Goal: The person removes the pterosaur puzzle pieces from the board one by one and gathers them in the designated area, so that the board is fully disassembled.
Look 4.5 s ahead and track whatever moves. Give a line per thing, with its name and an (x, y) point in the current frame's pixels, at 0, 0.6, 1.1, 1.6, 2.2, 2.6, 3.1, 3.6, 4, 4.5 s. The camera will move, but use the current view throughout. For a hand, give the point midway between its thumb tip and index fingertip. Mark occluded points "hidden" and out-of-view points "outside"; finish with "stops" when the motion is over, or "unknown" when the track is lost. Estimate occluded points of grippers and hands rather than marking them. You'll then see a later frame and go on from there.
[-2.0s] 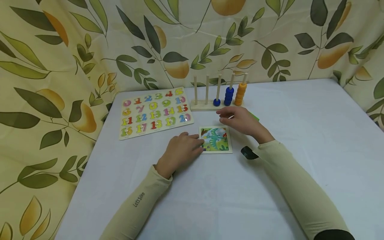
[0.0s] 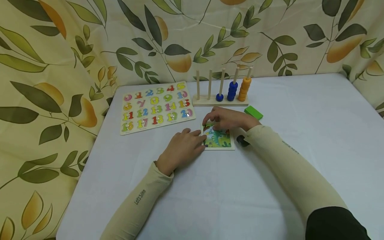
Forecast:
brown and green corner puzzle piece: (208, 127) (207, 127) (206, 127) (206, 126) (206, 126) (207, 127) (207, 126) (207, 125) (206, 122) (216, 121)
right hand: (215, 127) (213, 126) (213, 125) (212, 125) (212, 125) (212, 124) (214, 125) (213, 123) (214, 119) (225, 117)

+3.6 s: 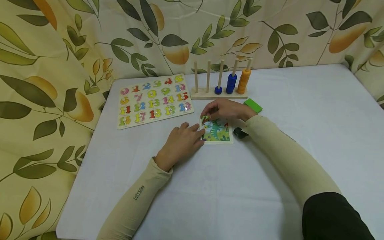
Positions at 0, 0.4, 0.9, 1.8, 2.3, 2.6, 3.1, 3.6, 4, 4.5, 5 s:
brown and green corner puzzle piece: (205, 119) (205, 116) (215, 116) (246, 120) (259, 123) (265, 123) (264, 123) (264, 123) (264, 123) hidden hidden
right hand: (212, 117) (213, 113) (224, 111) (255, 116) (267, 118) (274, 119) (272, 118) (275, 104) (248, 107) (225, 116) (219, 121)

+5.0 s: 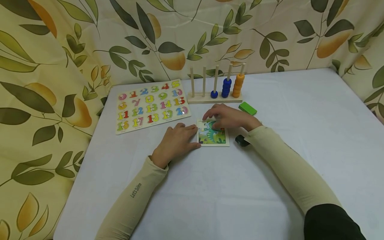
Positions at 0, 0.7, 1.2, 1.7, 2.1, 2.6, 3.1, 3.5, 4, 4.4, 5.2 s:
teal and white puzzle piece: (210, 124) (210, 124) (211, 124) (210, 125) (211, 124) (216, 122) (232, 124) (247, 124) (264, 124) (275, 124) (275, 126)
right hand: (215, 124) (215, 127) (215, 126) (215, 123) (219, 119) (225, 118) (240, 120) (254, 120) (271, 119) (281, 119) (282, 121)

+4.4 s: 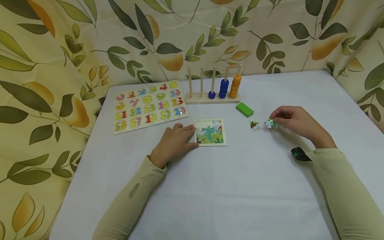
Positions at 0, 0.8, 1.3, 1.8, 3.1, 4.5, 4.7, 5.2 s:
right hand: (277, 120) (278, 121) (277, 123) (278, 122) (276, 108) (223, 128) stops

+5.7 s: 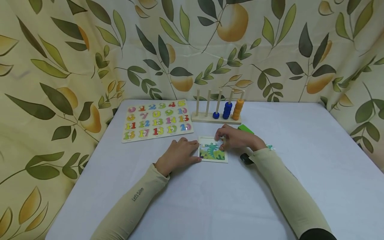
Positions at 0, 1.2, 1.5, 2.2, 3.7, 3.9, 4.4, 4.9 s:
pale blue and red corner puzzle piece: (219, 142) (220, 142) (219, 141) (220, 141) (237, 134) (244, 136) (263, 138) (286, 140)
right hand: (224, 145) (224, 144) (224, 140) (227, 138) (247, 132) (253, 133) (274, 135) (295, 137)

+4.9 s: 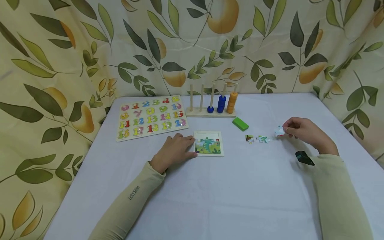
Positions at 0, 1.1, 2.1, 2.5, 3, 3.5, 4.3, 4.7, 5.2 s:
pale blue and red corner puzzle piece: (279, 131) (277, 139) stops
right hand: (289, 128) (286, 129) (258, 126) (247, 129) (225, 133) (211, 139) (208, 144) stops

